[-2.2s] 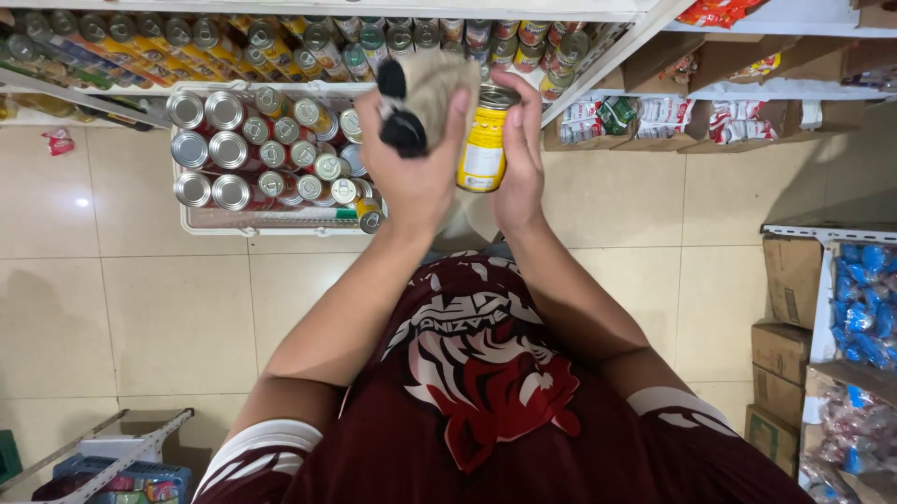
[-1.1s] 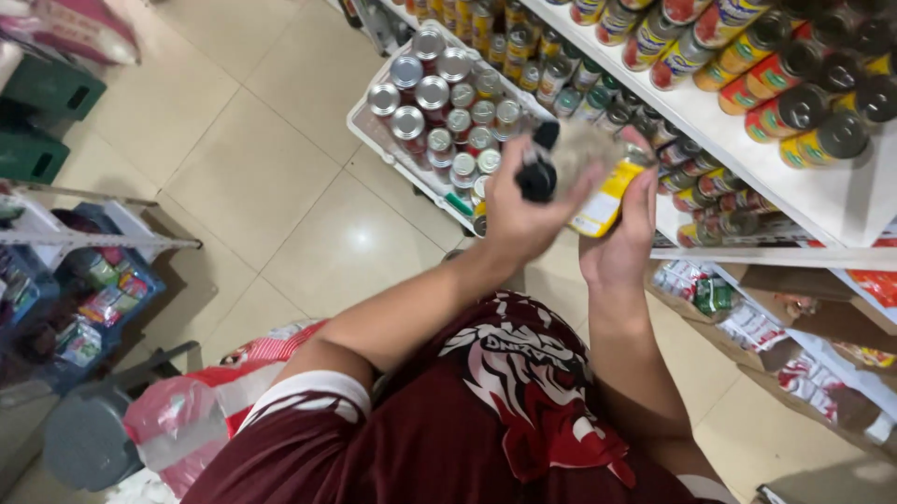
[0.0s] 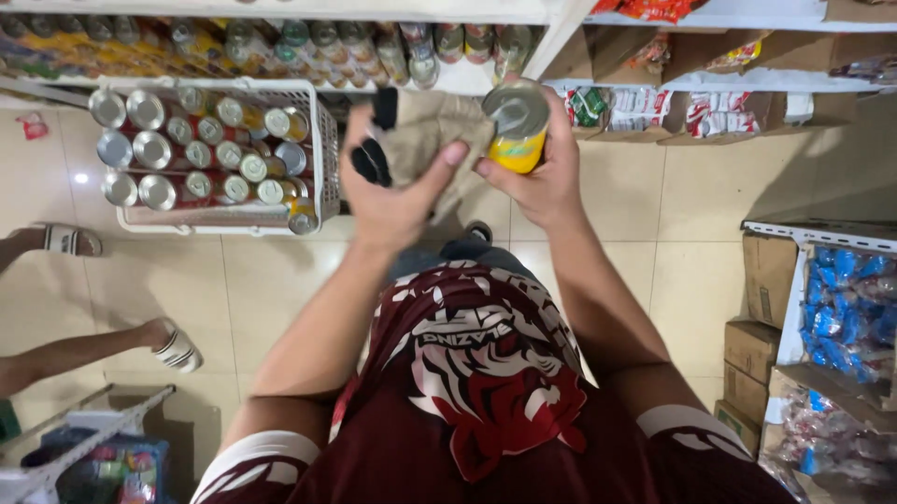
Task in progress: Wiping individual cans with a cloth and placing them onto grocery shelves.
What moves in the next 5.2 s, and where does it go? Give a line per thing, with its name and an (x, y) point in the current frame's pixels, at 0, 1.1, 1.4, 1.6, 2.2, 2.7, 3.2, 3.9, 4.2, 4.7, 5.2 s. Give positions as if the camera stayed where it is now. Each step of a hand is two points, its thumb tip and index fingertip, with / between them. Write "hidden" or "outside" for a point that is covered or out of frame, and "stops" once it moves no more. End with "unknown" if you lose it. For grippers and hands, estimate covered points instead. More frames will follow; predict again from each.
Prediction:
beige cloth with black trim: (418, 137) (432, 147) (347, 128) (256, 121) (306, 187) (306, 170) (335, 161) (404, 132) (413, 122) (401, 114) (392, 109)
yellow San Marino can: (516, 129) (477, 153) (409, 140) (391, 115) (294, 123) (364, 124) (431, 49) (440, 59) (443, 36) (440, 33) outside
left hand: (468, 157)/(426, 105) (444, 157)/(426, 124) (371, 149)/(336, 106) (293, 121)/(270, 110) (311, 166)/(282, 152) (331, 166)/(282, 143) (359, 154)/(346, 145) (411, 129)/(423, 109) (436, 136)/(414, 74) (416, 112)/(416, 90) (413, 88)/(397, 71)
right hand: (477, 166)/(515, 87) (443, 176)/(455, 105) (401, 165)/(409, 95) (421, 99)/(411, 73) (366, 103)/(308, 115) (408, 113)/(388, 91) (472, 60)/(452, 28) (472, 91)/(464, 35) (457, 79)/(469, 33) (471, 61)/(467, 22) (466, 25)/outside

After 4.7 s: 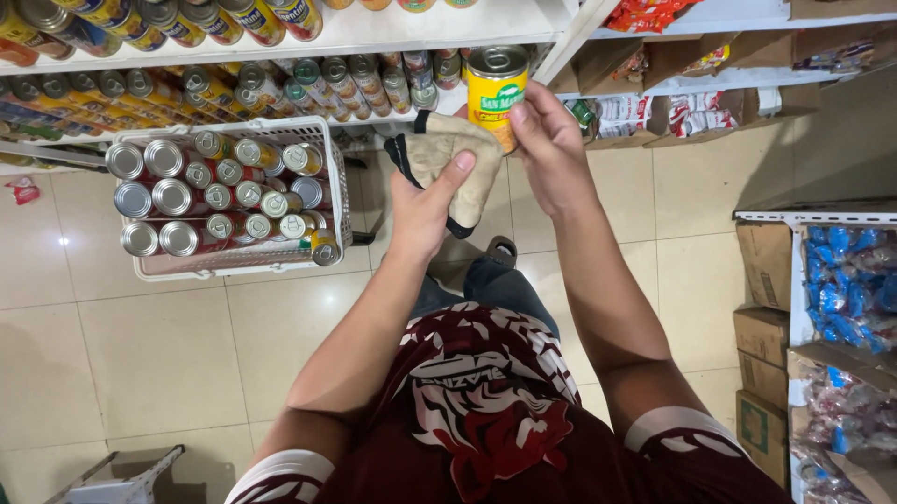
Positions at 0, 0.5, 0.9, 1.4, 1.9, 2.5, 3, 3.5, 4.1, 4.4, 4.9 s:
beige cloth with black trim: (448, 164) (434, 158) (423, 206) (430, 221) (434, 225) (432, 232) (374, 252) (330, 285) (312, 294) (313, 288) (307, 217)
yellow San Marino can: (496, 97) (501, 48) outside outside outside outside outside outside hidden hidden hidden
yellow San Marino can: (322, 248) (322, 248) (322, 248) (322, 248) (322, 248) (322, 248) (322, 248) (322, 248) (306, 214) (307, 208) (273, 216)
left hand: (464, 162)/(460, 142) (457, 140)/(434, 124) (432, 195)/(436, 185) (437, 208)/(443, 197) (441, 214)/(448, 211) (439, 219)/(442, 215) (381, 234)/(374, 229) (328, 264)/(332, 265) (308, 273)/(315, 275) (311, 270)/(317, 272) (318, 205)/(315, 209)
right hand: (513, 115)/(504, 81) (500, 82)/(520, 31) outside outside outside outside (429, 184)/(433, 192) (371, 213)/(380, 220) (363, 233)/(364, 200) (373, 215)/(387, 192) (375, 190)/(360, 185)

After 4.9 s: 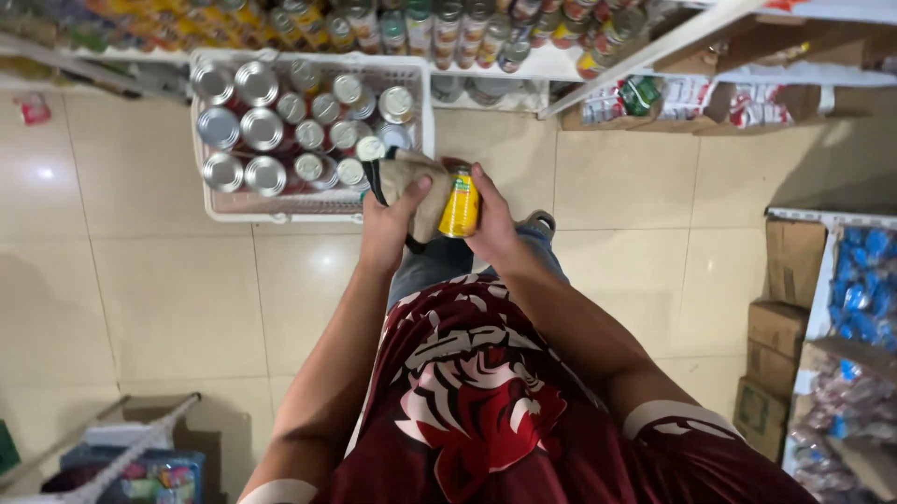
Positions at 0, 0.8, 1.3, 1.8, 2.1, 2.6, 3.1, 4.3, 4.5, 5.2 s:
beige cloth with black trim: (412, 190) (502, 154) (524, 141) (475, 88) (491, 110) (481, 81) (461, 91) (494, 122) (447, 102) (497, 147)
left hand: (427, 179)/(418, 183) (528, 143)/(499, 125) (555, 138)/(526, 114) (511, 78)/(486, 64) (530, 112)/(499, 87) (515, 69)/(486, 55) (495, 89)/(458, 79) (531, 115)/(484, 108) (485, 97)/(447, 95) (533, 135)/(482, 119)
right hand: (474, 167)/(452, 158) (591, 119)/(574, 84) (571, 107)/(583, 61) (549, 146)/(562, 72) (541, 139)/(584, 72) (562, 108)/(564, 61) (557, 121)/(549, 76) (568, 110)/(560, 79) (545, 125)/(544, 84) (546, 110)/(550, 67)

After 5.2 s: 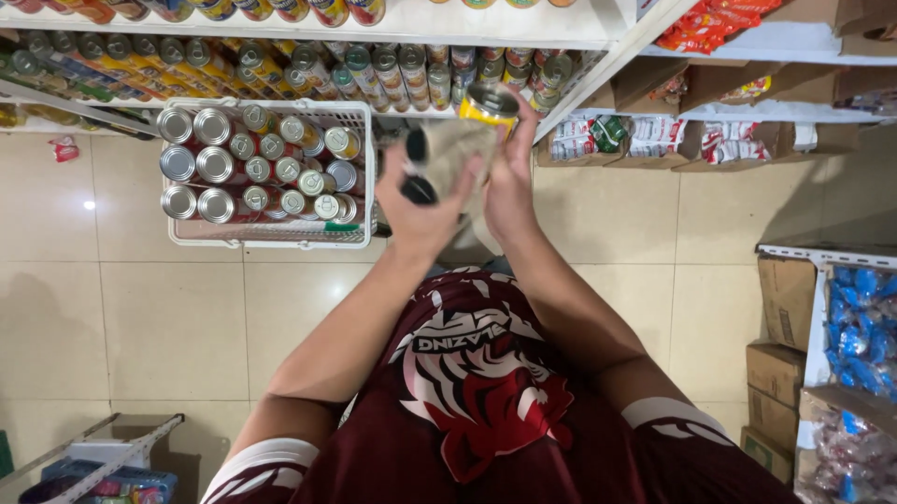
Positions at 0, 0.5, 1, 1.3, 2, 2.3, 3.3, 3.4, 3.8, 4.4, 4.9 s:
beige cloth with black trim: (446, 160) (413, 143) (423, 140) (427, 151) (415, 132) (420, 137) (448, 168) (444, 153) (469, 167) (432, 159) (464, 173)
yellow San Marino can: (488, 119) (484, 157) (486, 160) (490, 147) (481, 156) (480, 166) (501, 152) (497, 150) (504, 126) (494, 147) (487, 123)
left hand: (479, 149)/(430, 134) (452, 140)/(414, 129) (466, 131)/(421, 116) (471, 146)/(426, 127) (452, 123)/(412, 121) (464, 131)/(415, 115) (491, 162)/(443, 142) (481, 154)/(433, 134) (504, 162)/(460, 135) (461, 154)/(426, 128) (486, 174)/(442, 141)
right hand: (489, 126)/(496, 90) (496, 150)/(503, 111) (504, 149)/(509, 113) (523, 137)/(516, 99) (503, 146)/(491, 113) (497, 154)/(494, 118) (507, 152)/(512, 118) (516, 151)/(513, 121) (514, 145)/(524, 112) (479, 147)/(493, 92) (504, 145)/(511, 111)

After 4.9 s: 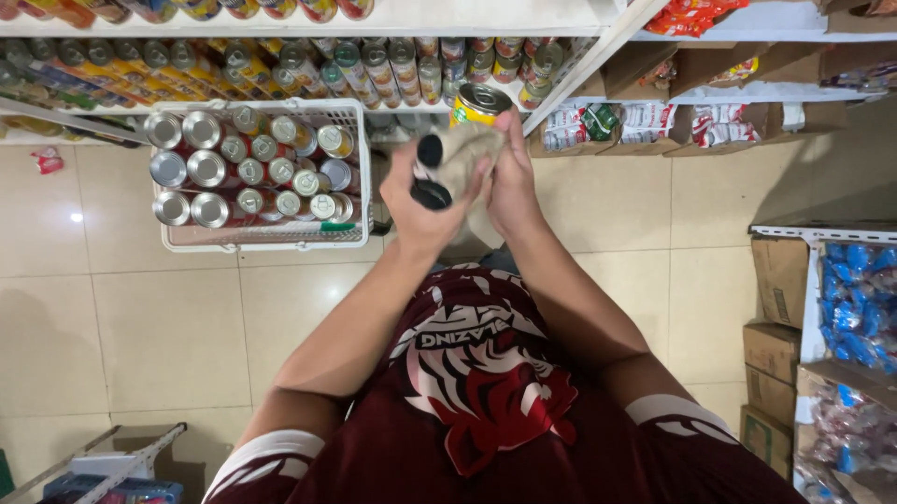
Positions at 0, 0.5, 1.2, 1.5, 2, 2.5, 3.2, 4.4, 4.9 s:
beige cloth with black trim: (457, 165) (426, 124) (438, 146) (416, 110) (427, 125) (433, 131) (448, 141) (458, 146) (441, 141)
yellow San Marino can: (479, 115) (481, 142) (492, 130) (478, 148) (491, 148) (492, 146) (489, 140) (493, 153) (482, 168)
left hand: (479, 166)/(433, 134) (462, 126)/(416, 98) (474, 136)/(430, 114) (455, 102)/(405, 86) (467, 119)/(415, 104) (468, 136)/(433, 114) (477, 144)/(431, 117) (471, 166)/(460, 110) (468, 170)/(440, 105)
right hand: (497, 136)/(503, 102) (495, 124)/(489, 96) (518, 123)/(507, 92) (511, 128)/(497, 99) (494, 134)/(515, 107) (538, 128)/(501, 108) (525, 124)/(485, 113) (448, 174)/(474, 111) (446, 186)/(473, 123)

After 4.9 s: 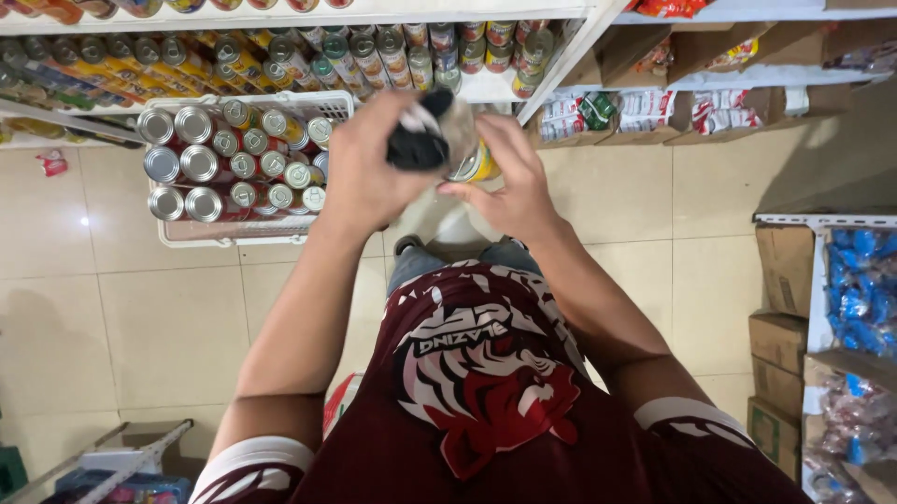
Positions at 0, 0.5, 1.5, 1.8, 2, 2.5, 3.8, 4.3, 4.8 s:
beige cloth with black trim: (432, 133) (466, 175) (445, 162) (448, 155) (469, 165) (496, 188) (461, 160) (449, 233) (441, 249)
yellow San Marino can: (476, 160) (500, 114) (528, 98) (518, 106) (530, 107) (536, 115) (507, 67) outside outside
left hand: (461, 162)/(430, 96) (485, 158)/(451, 137) (449, 148)/(461, 107) (447, 137)/(461, 121) (497, 171)/(472, 125) (516, 203)/(502, 140) (473, 159)/(469, 138) (462, 228)/(458, 217) (459, 249)/(456, 237)
right hand: (440, 179)/(466, 114) (547, 100)/(484, 92) (583, 84)/(521, 70) (512, 128)/(530, 69) (527, 123)/(552, 70) (563, 116)/(539, 50) (522, 86)/(538, 22) outside outside

